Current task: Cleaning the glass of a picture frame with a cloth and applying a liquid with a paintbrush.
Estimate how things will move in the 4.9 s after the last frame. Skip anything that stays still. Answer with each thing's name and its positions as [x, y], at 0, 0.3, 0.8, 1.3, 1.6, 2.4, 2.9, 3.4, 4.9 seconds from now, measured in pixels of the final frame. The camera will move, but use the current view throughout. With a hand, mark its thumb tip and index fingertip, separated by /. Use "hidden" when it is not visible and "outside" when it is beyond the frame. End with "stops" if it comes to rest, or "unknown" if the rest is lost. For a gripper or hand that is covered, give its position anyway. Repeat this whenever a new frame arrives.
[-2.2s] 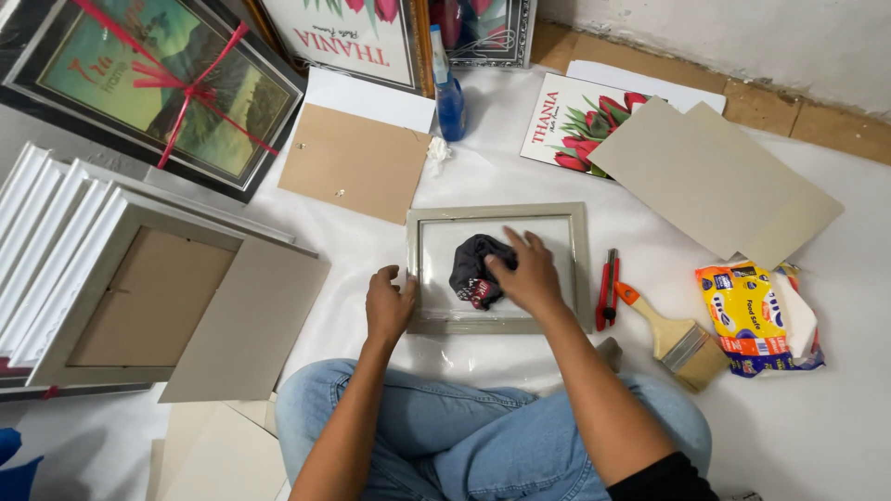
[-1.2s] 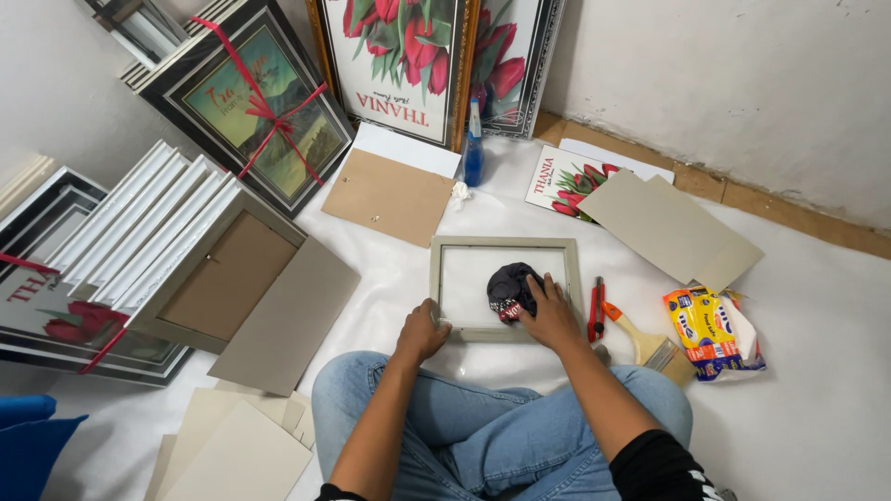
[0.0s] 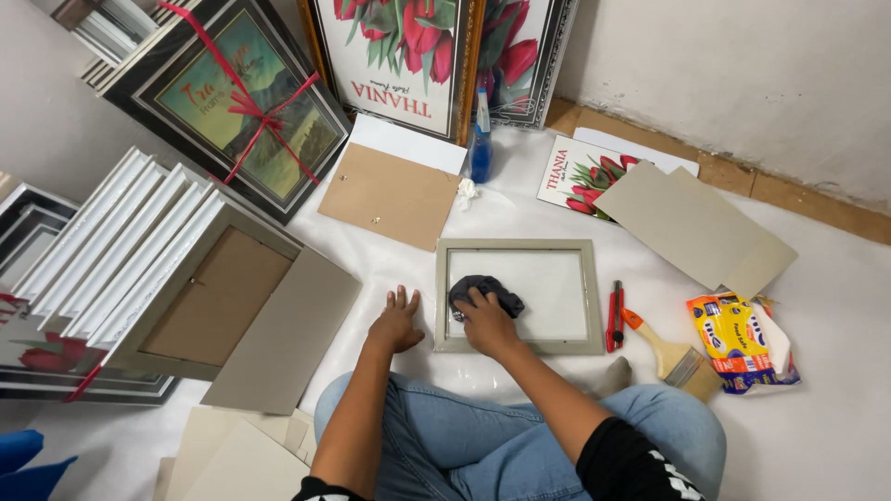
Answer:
dark gray cloth: [484, 295] [491, 265] [555, 297] [487, 300] [526, 286] [548, 305] [491, 282] [549, 301] [490, 314]
left hand: [422, 334]/[415, 293] [436, 334]/[417, 293] [428, 334]/[405, 301] [428, 333]/[406, 299] [425, 333]/[404, 299] [427, 335]/[405, 307] [426, 334]/[404, 303] [427, 334]/[407, 304] [423, 337]/[405, 315]
right hand: [470, 320]/[457, 305] [468, 289]/[462, 269] [535, 303]/[533, 292] [469, 312]/[464, 288] [499, 304]/[500, 283] [533, 285]/[541, 269] [464, 293]/[456, 276] [532, 297]/[528, 278] [452, 341]/[456, 308]

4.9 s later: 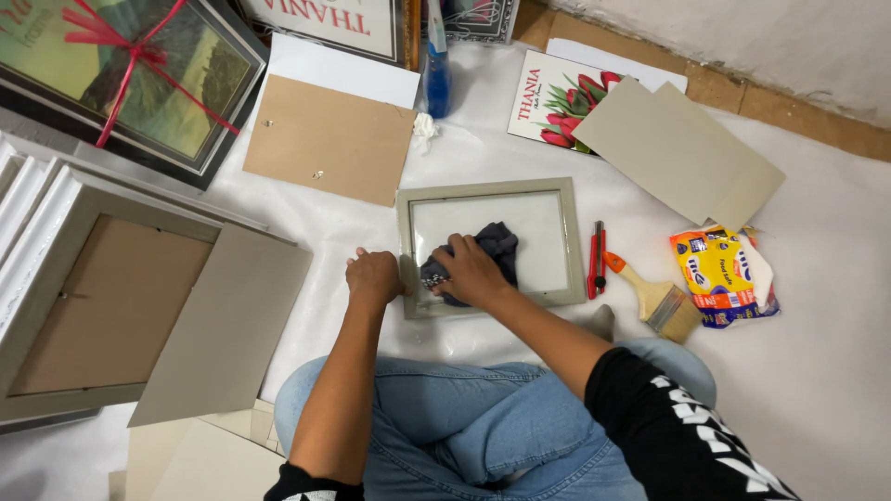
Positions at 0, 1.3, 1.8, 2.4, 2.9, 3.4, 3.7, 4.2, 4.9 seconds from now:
dark gray cloth: [476, 260] [532, 230] [496, 250] [477, 220] [539, 234] [481, 238] [544, 239] [548, 254] [632, 225]
left hand: [404, 293]/[380, 269] [411, 288]/[381, 256] [404, 318]/[378, 234] [428, 311]/[385, 239] stops
right hand: [436, 294]/[437, 257] [487, 248]/[500, 216] [478, 289]/[459, 260] [452, 265]/[437, 228] [500, 267]/[502, 232] [458, 275]/[444, 244] [513, 258]/[512, 226] [519, 278]/[510, 246] [644, 217]/[645, 191]

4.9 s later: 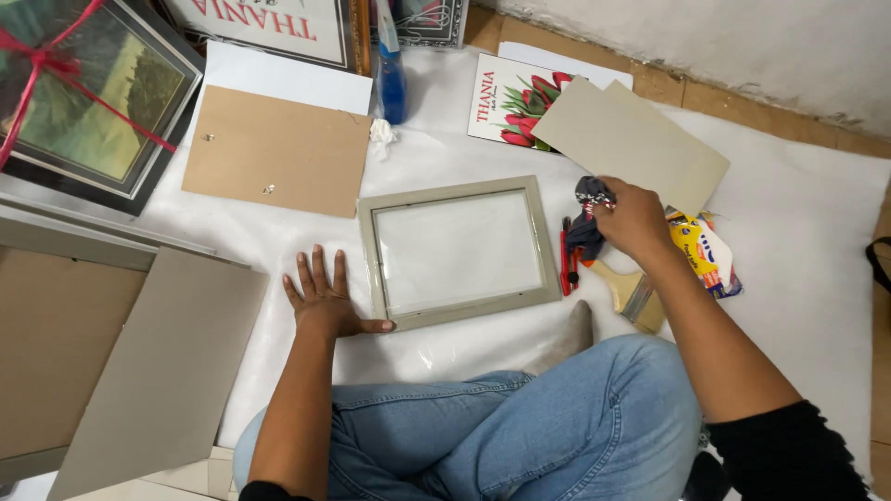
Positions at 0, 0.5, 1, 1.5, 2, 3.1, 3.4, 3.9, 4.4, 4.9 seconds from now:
dark gray cloth: [589, 218] [610, 222] stops
wooden paintbrush with orange tip: [624, 289] [620, 287] [494, 233] [498, 264] [459, 271] [540, 194] [449, 249] [455, 216] [538, 186] [510, 207]
right hand: [600, 210]/[598, 184] [611, 293]/[619, 278] [517, 236]/[507, 219] [512, 268]/[505, 256] [470, 278]/[461, 263] [533, 188]/[536, 190] [445, 274]/[435, 255] [455, 223]/[450, 212] [529, 191]/[532, 199] [506, 209]/[505, 212]

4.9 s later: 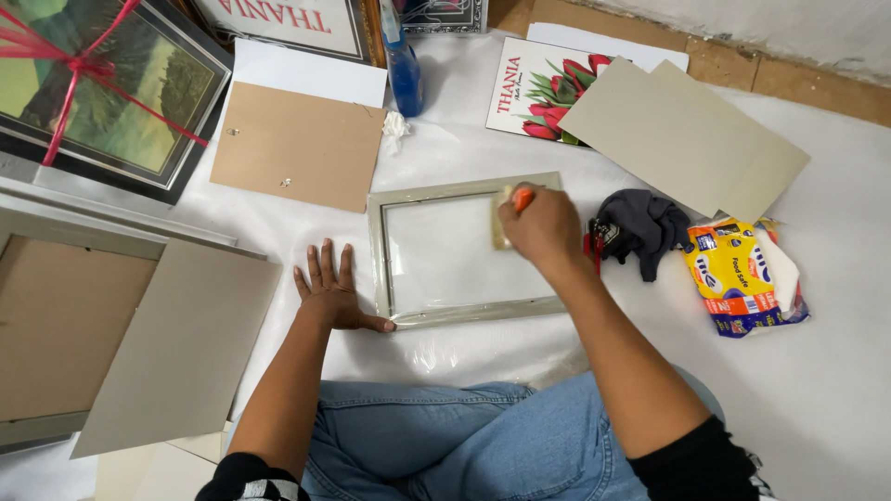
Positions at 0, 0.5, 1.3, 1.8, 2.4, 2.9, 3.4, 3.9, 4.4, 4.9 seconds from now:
wooden paintbrush with orange tip: [510, 212] [475, 242] [520, 223] [558, 198] [492, 237] [444, 219] [466, 227] [438, 252] [487, 213] [440, 236]
left hand: [397, 327]/[346, 245] [395, 327]/[345, 245] [393, 326]/[343, 246] [392, 326]/[343, 245] [393, 325]/[344, 244] [394, 326]/[344, 244] [395, 324]/[345, 242] [394, 322]/[344, 240] [403, 291]/[351, 220] [460, 241]/[448, 205]
right hand: [511, 210]/[512, 214] [482, 241]/[475, 239] [519, 220]/[522, 224] [552, 208]/[552, 207] [477, 256]/[486, 235] [452, 222]/[446, 211] [477, 224]/[469, 221] [446, 254]/[440, 247] [482, 221]/[490, 221] [461, 215]/[464, 196]

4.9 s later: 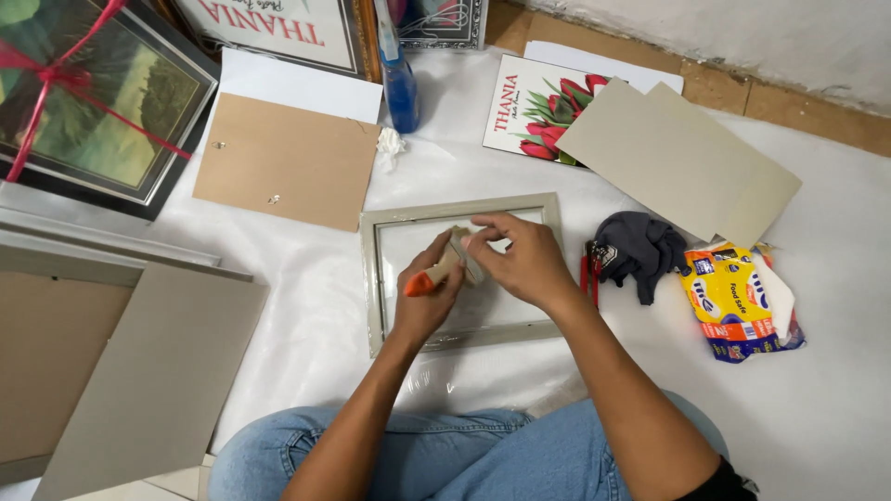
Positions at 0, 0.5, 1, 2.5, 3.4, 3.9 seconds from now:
wooden paintbrush with orange tip: [443, 264] [377, 246] [370, 252] [392, 241] [430, 272] [416, 258]
left hand: [463, 269]/[450, 231] [387, 253]/[366, 219] [385, 262]/[370, 237] [404, 239]/[390, 219] [433, 279]/[442, 249] [433, 258]/[425, 234]
right hand: [466, 246]/[469, 225] [497, 228]/[495, 218] [491, 228]/[489, 220] [496, 226]/[492, 223] [490, 232]/[485, 231] [439, 307]/[438, 234]

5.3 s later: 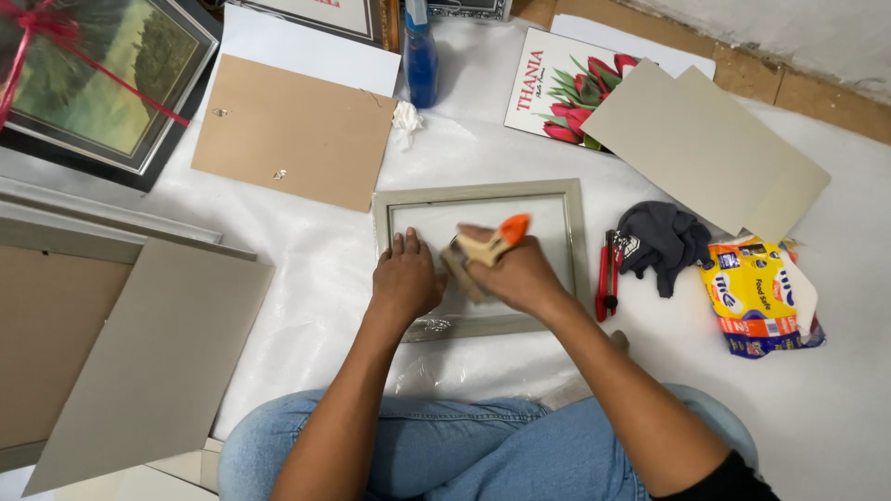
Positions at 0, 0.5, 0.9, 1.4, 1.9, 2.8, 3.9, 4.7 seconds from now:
wooden paintbrush with orange tip: [480, 252] [499, 242] [545, 216] [637, 206] [666, 278] [676, 286] stops
left hand: [443, 282]/[418, 246] [437, 278]/[416, 245] [438, 276]/[416, 246] [440, 269]/[428, 271] [509, 357]/[505, 360] [490, 297]/[488, 289] [447, 262]/[445, 203] [469, 311]/[504, 271]
right hand: [466, 265]/[466, 238] [489, 258]/[487, 226] [530, 222]/[535, 188] [633, 188]/[640, 194] [650, 242]/[682, 211] [548, 352]/[540, 273] [505, 268]/[501, 268] [516, 315]/[505, 317]

